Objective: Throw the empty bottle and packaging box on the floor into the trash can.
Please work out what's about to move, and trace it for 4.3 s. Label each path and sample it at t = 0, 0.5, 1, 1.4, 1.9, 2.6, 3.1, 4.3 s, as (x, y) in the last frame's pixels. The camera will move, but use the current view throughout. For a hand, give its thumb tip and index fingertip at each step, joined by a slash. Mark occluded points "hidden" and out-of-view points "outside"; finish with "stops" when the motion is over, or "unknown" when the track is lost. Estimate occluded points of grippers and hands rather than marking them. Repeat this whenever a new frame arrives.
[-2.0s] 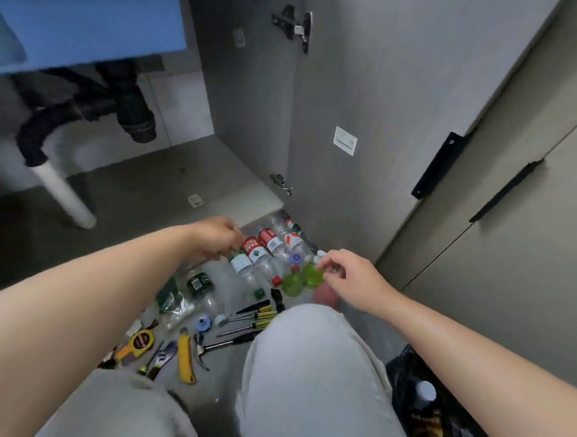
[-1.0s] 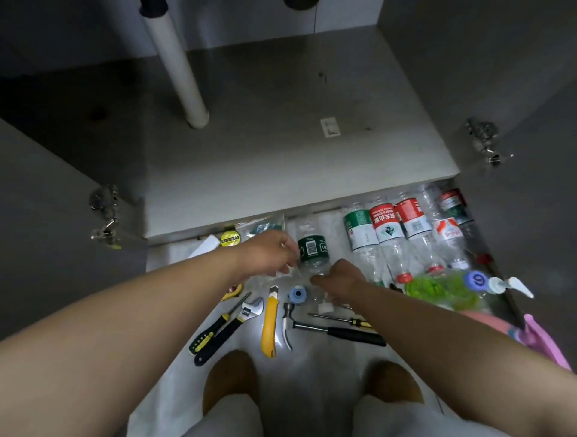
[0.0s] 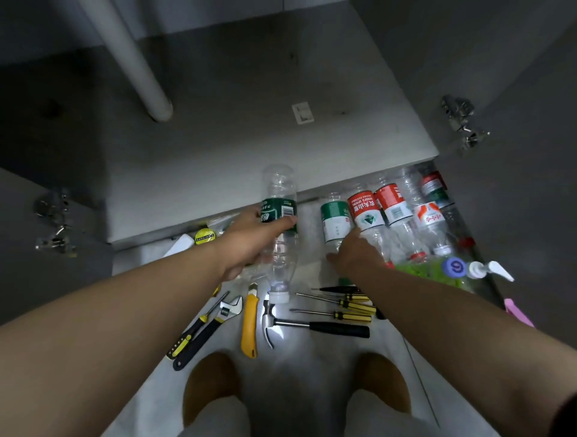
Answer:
clear bottle with dark green label and white cap: (279, 230) (363, 203) outside outside outside hidden hidden outside
clear bottle with green-white label and green cap: (338, 231) (414, 247) outside outside outside outside stops
left hand: (295, 217)/(284, 213) (431, 210)/(399, 219) unknown
right hand: (328, 254)/(355, 233) (428, 264)/(443, 260) unknown

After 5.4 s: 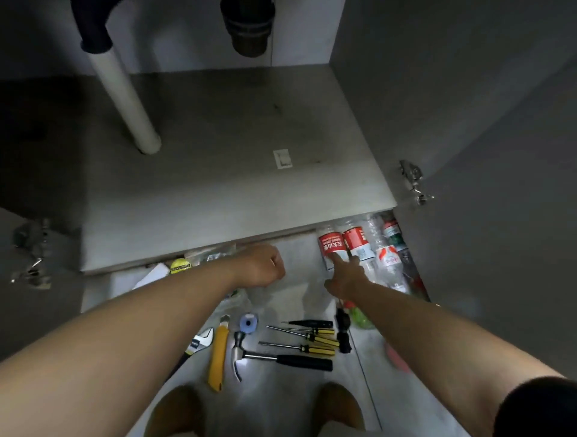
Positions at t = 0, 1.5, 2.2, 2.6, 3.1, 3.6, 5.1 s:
clear bottle with red label and red cap: (336, 252) (282, 269) (340, 287) outside outside outside outside
clear bottle with red label and red cap: (361, 248) (338, 259) (405, 278) outside outside outside outside
left hand: (280, 271)/(280, 277) (280, 280)/(269, 257) (353, 324)/(328, 289) outside outside outside outside
right hand: (325, 282)/(331, 254) (332, 270)/(346, 252) (394, 302)/(414, 269) outside outside outside outside

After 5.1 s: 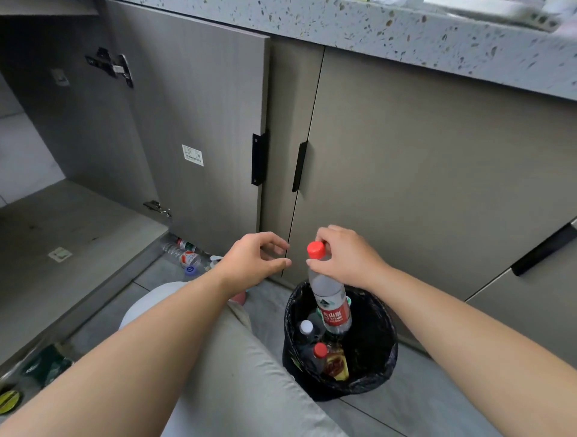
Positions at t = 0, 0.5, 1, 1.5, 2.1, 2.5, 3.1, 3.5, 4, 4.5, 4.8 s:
clear bottle with red label and red cap: (330, 295) (340, 361) (331, 369) stops
clear bottle with white-orange label and white cap: (186, 257) (186, 257) (186, 257) (186, 257) (179, 258) (158, 277) (145, 293) (114, 300) (116, 306) (120, 307) (115, 301)
clear bottle with red label and red cap: (190, 247) (190, 247) (190, 247) (190, 247) (190, 247) (190, 247) (190, 247) (190, 247) (186, 247) (171, 275) (161, 278)
left hand: (290, 262)/(289, 250) (280, 257)/(285, 257) (259, 245)/(271, 248) (113, 262)/(119, 263) (115, 303)/(121, 305) (114, 305)/(119, 307) (127, 312)/(114, 305) (121, 307)/(105, 301) (119, 317)/(102, 307) (122, 319)/(106, 308) (119, 309)/(104, 304)
right hand: (309, 260)/(322, 252) (343, 354)/(348, 343) (326, 335)/(333, 328) (195, 251)/(191, 252) (176, 269)/(189, 249) (159, 274)/(165, 274) (127, 300)/(149, 296) (121, 287)/(131, 301) (171, 269)/(184, 249) (170, 288)/(182, 270) (159, 290)/(171, 275)

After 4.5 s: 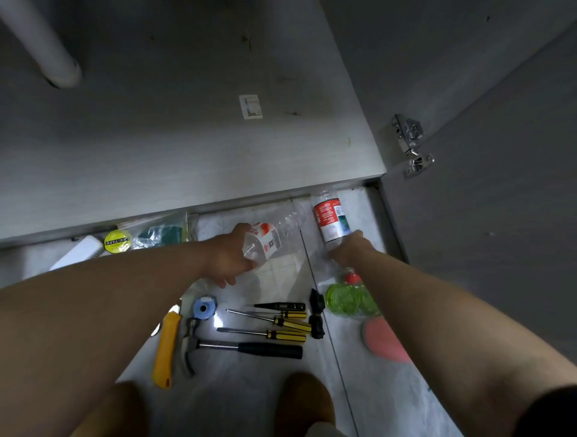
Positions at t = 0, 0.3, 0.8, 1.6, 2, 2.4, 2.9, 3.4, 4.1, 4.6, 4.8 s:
clear bottle with white-orange label and white cap: (266, 240) (267, 232) (347, 249) hidden hidden hidden hidden hidden outside outside hidden
clear bottle with red label and red cap: (335, 232) (325, 233) (422, 235) outside outside outside stops
left hand: (260, 263)/(252, 223) (265, 254)/(253, 221) (337, 282)/(301, 220) unknown
right hand: (326, 255)/(352, 240) (315, 254)/(338, 239) (457, 242)/(470, 251) unknown

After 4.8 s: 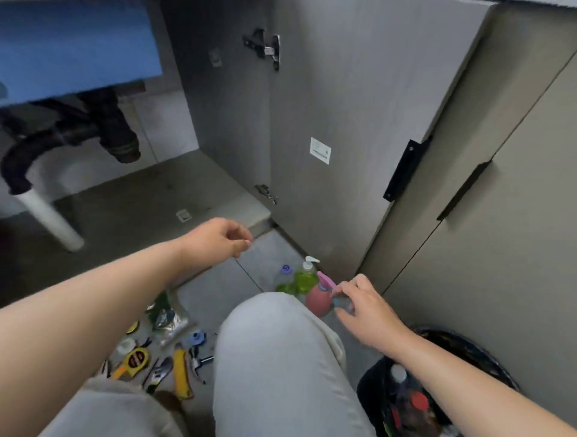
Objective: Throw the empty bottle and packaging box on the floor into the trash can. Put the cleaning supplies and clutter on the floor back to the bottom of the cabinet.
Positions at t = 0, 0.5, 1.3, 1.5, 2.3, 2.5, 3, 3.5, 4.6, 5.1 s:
blue-capped bottle of green liquid: (286, 281) (286, 281) (263, 268) (251, 269) (216, 294) (217, 293) (216, 289) (218, 289) (226, 283) (224, 289)
green soap pump bottle: (306, 278) (306, 278) (306, 278) (306, 278) (267, 235) stops
pink spray bottle: (320, 296) (320, 296) (320, 296) (320, 296) (320, 296) (320, 296) (316, 294) (284, 257) (253, 247) (276, 251)
left hand: (245, 245)/(249, 244) (159, 308)/(161, 307) (250, 280)/(238, 249) (239, 276)/(226, 256) (214, 293)/(202, 278) (216, 293)/(202, 279) (217, 294)/(202, 280) (217, 295)/(200, 281) (224, 291)/(213, 275) (224, 295)/(212, 278)
right hand: (335, 309)/(331, 299) (258, 284)/(252, 281) (245, 254)/(240, 246) (266, 254)/(264, 242) (267, 220)/(269, 218) (263, 217)/(266, 211) (313, 287)/(325, 285) (284, 239)/(295, 240) (218, 282)/(211, 263) (276, 255)/(281, 254)

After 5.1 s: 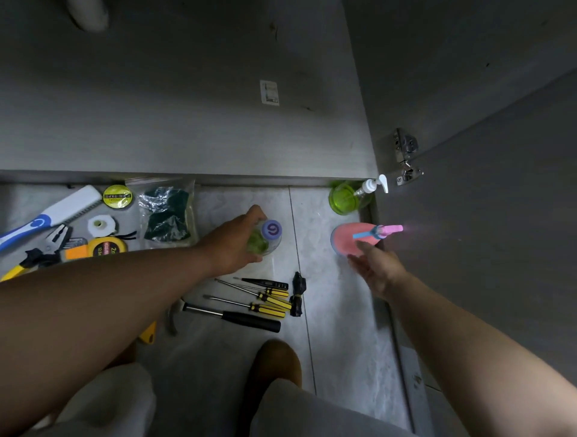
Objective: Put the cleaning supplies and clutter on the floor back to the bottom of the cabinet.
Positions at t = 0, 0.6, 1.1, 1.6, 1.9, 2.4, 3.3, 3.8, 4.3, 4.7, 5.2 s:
blue-capped bottle of green liquid: (263, 237) (267, 237) (309, 253) (365, 260) (371, 258) stops
pink spray bottle: (358, 238) (358, 226) stops
small black cord bundle: (298, 294) (298, 294) (298, 294) (298, 294) (298, 294) (298, 294) (344, 290) (351, 287) stops
zip bag of green scouring pads: (166, 213) (166, 213) (166, 213) (166, 213) (166, 213) (166, 213) (174, 211) (207, 221) (258, 215) (294, 224) (324, 207)
left hand: (267, 259)/(265, 226) (272, 259)/(267, 227) (258, 263)/(259, 237) (241, 267)/(247, 255) (239, 260)/(247, 251) (214, 247)/(229, 235) (190, 213)/(141, 196) (221, 229)/(208, 228) (281, 203)/(275, 216) (315, 200)/(308, 220) (299, 220)/(285, 216)
right hand: (354, 244)/(357, 243) (281, 253)/(293, 229) (315, 255)/(324, 244) (374, 252)/(386, 258) (382, 258)/(394, 261) (317, 301)/(323, 315) (335, 291)/(336, 296) (255, 260)/(257, 253) (254, 231)/(265, 211) (302, 231)/(292, 226) (335, 213)/(329, 227)

